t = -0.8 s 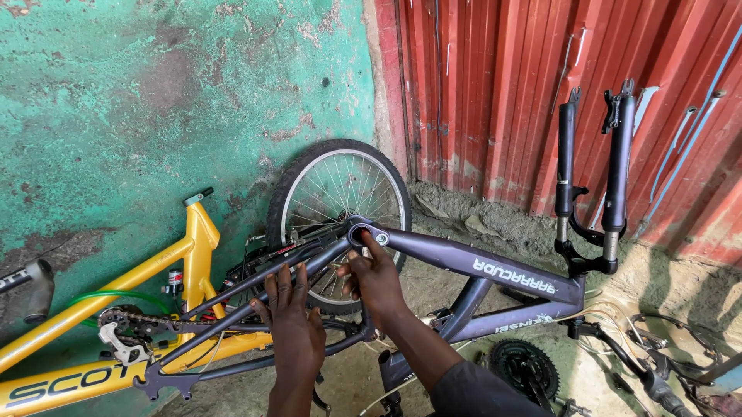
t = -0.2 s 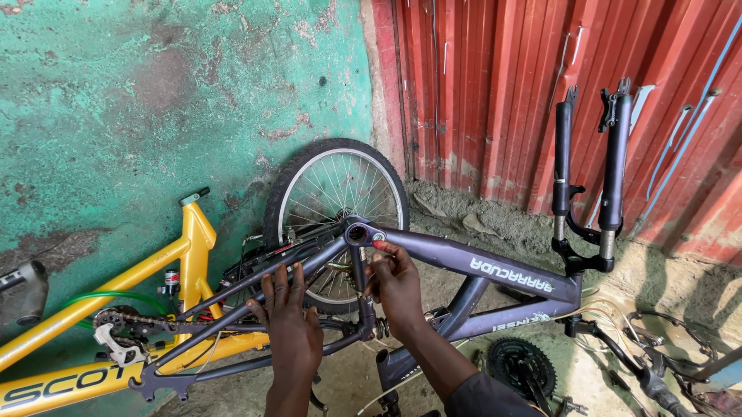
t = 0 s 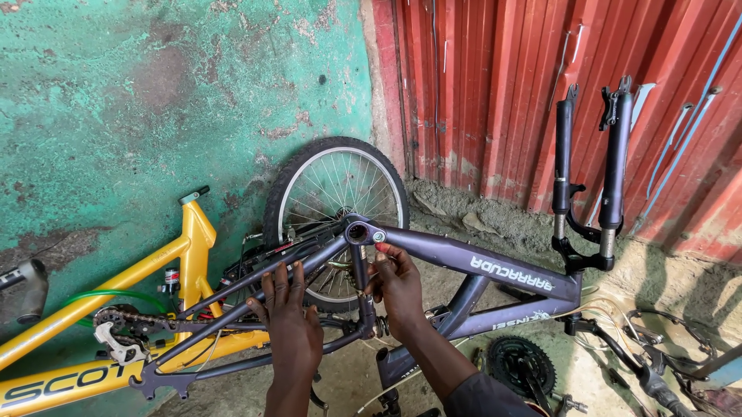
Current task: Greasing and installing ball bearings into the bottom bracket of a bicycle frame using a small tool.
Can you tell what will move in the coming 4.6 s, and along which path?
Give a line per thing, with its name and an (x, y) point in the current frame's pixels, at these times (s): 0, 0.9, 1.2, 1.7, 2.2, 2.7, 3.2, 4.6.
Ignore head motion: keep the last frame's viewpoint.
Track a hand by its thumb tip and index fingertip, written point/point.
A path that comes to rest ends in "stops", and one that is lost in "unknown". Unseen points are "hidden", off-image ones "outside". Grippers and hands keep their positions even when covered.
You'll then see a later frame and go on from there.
right hand: (380, 258)/(376, 248) (335, 263)/(348, 242) (340, 264)/(348, 241) (339, 263)/(353, 242) (340, 262)/(353, 241) (340, 264)/(355, 241) (333, 266)/(351, 239) (341, 226)/(339, 227)

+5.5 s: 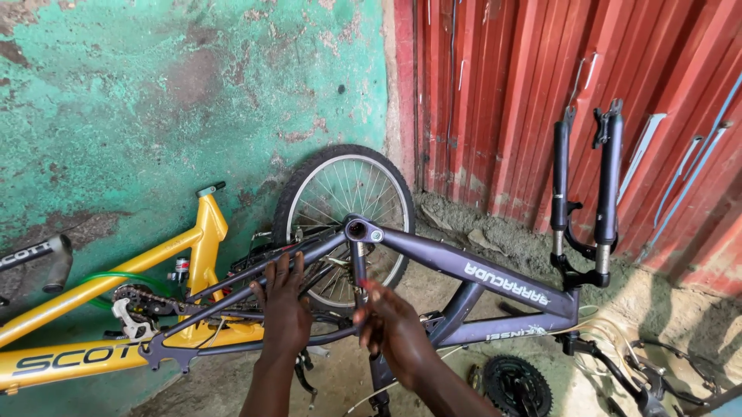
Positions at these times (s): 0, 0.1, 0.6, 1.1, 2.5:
right hand: (372, 294)/(358, 284) (377, 306)/(363, 306) (384, 296)/(375, 281) (344, 255)/(358, 233) (343, 231)/(341, 232)

